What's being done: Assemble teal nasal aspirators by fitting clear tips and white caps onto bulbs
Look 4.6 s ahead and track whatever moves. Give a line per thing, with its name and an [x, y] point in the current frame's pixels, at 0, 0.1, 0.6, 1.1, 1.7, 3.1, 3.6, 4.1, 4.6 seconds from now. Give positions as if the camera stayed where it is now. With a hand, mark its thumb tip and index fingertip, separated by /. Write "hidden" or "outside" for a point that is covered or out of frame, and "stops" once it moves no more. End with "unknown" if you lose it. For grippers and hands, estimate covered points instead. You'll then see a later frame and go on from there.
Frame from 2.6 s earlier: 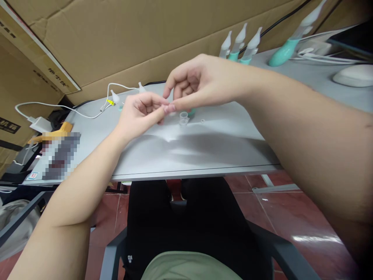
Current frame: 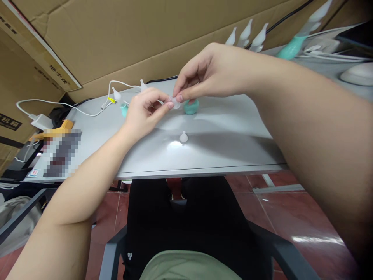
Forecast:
clear plastic chamber: [175, 103] [176, 103] [176, 104] [175, 101] [169, 97] [175, 71] [190, 84] [189, 88] [175, 79]
teal bulb: [191, 107] [191, 107] [191, 107] [191, 107] [191, 107] [191, 107] [191, 107] [191, 107] [167, 105]
left hand: [174, 105]/[171, 106] [174, 104]/[171, 107] [176, 103]/[171, 106] [173, 103]/[171, 106] [170, 99]/[165, 100] [175, 110]/[168, 88] [171, 120]/[170, 117] [170, 121]/[170, 119] [180, 110]/[174, 96]
right hand: [176, 99]/[174, 101] [177, 100]/[175, 102] [176, 104]/[179, 102] [172, 105]/[175, 100] [164, 107]/[172, 95] [177, 83]/[169, 68] [187, 92]/[189, 84] [191, 102]/[191, 90] [175, 101]/[177, 84]

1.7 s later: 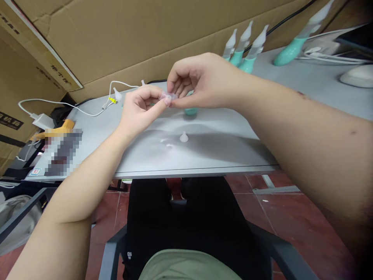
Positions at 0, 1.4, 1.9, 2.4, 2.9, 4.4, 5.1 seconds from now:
clear plastic chamber: [169, 98] [175, 72] [190, 85] [190, 89] [175, 81] [171, 89] [174, 99]
teal bulb: [191, 110] [191, 110] [191, 110] [191, 110] [168, 106] [164, 108] [166, 113]
left hand: [171, 100]/[166, 101] [175, 110]/[169, 89] [171, 120]/[171, 118] [170, 122]/[171, 120] [180, 111]/[175, 96] [175, 98]/[169, 106] [176, 107]/[169, 118]
right hand: [164, 107]/[172, 96] [178, 83]/[170, 69] [188, 93]/[189, 85] [191, 102]/[192, 91] [175, 101]/[177, 85] [171, 94]/[167, 92] [169, 107]/[170, 105]

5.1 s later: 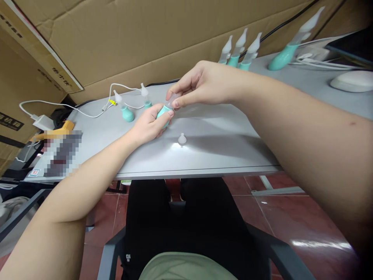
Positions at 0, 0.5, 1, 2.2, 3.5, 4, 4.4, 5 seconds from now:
white pointed nozzle cap: [182, 139] [182, 139] [182, 139] [173, 93] [175, 105] [176, 107] [173, 93] [187, 77]
clear plastic chamber: [173, 102] [172, 104] [169, 99] [170, 100] [170, 109] [171, 111] [166, 101] [185, 88]
teal bulb: [164, 115] [165, 116] [163, 116] [160, 115] [160, 116] [160, 118] [157, 110] [183, 100]
left hand: [174, 109]/[167, 120] [188, 107]/[167, 121] [173, 98]/[167, 110] [173, 99]/[166, 112] [174, 110]/[162, 122] [172, 114]/[162, 121] [172, 101]/[165, 112] [169, 122]/[169, 113]
right hand: [168, 110]/[168, 107] [167, 115]/[167, 110] [162, 110]/[163, 105] [169, 96]/[173, 90] [169, 112]/[175, 108] [174, 110]/[175, 111] [166, 103]/[165, 101] [183, 88]/[183, 89]

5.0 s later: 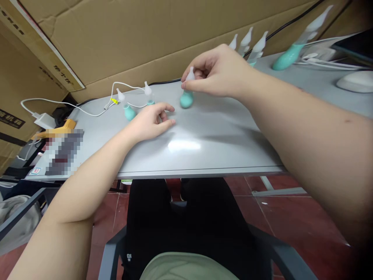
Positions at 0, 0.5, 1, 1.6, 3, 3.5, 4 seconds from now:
small assembled teal nasal aspirator: [149, 97] [149, 97] [149, 97] [149, 97] [167, 95] hidden hidden
teal bulb: [129, 113] [129, 113] [129, 113] [129, 113] hidden [149, 109] [145, 106]
clear plastic chamber: [125, 103] [125, 103] [125, 103] hidden hidden [145, 99] [147, 101]
white pointed nozzle cap: [121, 96] [121, 96] [121, 96] [121, 96] hidden [143, 90] [146, 92]
left hand: [172, 122]/[172, 113] [174, 132]/[176, 130] [177, 128]/[175, 132] [132, 97]/[114, 72] unknown
right hand: [187, 87]/[186, 88] [181, 92]/[188, 76] [176, 87]/[181, 85] [172, 97]/[166, 92] [171, 87]/[155, 82] [164, 96]/[155, 88] [152, 100]/[142, 91]

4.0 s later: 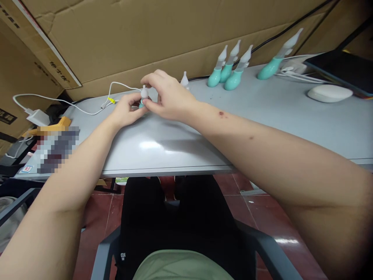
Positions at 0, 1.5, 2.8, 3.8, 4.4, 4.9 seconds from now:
teal bulb: [143, 106] [141, 101] [137, 104] [136, 112] stops
clear plastic chamber: [145, 101] [149, 95] [143, 109] [143, 102] [141, 105] [136, 108]
white pointed nozzle cap: [145, 93] [156, 87] [152, 99] [148, 95] [148, 100] [144, 103]
left hand: [150, 106]/[146, 107] [154, 102]/[152, 106] [149, 107]/[143, 104] [147, 108]/[145, 102] [146, 117]/[142, 109] [141, 115]/[135, 109]
right hand: [149, 101]/[140, 91] [138, 90]/[146, 93] [134, 105]/[143, 106] [138, 99]/[144, 101] [137, 105]/[146, 104] [136, 108]/[143, 107]

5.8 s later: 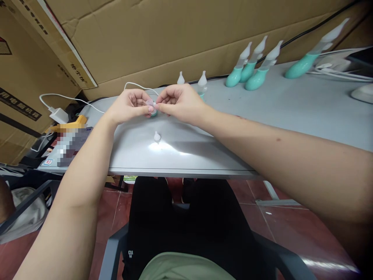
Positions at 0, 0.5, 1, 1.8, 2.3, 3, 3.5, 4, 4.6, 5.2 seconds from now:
clear plastic chamber: [151, 105] [152, 107] [153, 108] [151, 111] [151, 115] [149, 119] [148, 121] hidden hidden [149, 122]
white pointed nozzle cap: [157, 137] [157, 137] [157, 137] [157, 137] [157, 137] [157, 137] [157, 137] [157, 137] [157, 135] [159, 97]
left hand: [158, 111]/[148, 105] [157, 108]/[147, 106] [157, 108]/[147, 108] [157, 112]/[149, 109] [155, 117]/[148, 113] [155, 125]/[148, 119] [152, 130]/[149, 120] [166, 137]/[157, 128] [158, 138]/[151, 137] [163, 99]/[148, 103]
right hand: [154, 108]/[158, 106] [151, 107]/[157, 106] [152, 107]/[158, 108] [150, 111]/[157, 109] [151, 111]/[159, 113] [166, 121]/[160, 120] [162, 122]/[163, 124] [162, 121]/[163, 122] [162, 122]/[161, 125] [149, 100]/[163, 91]

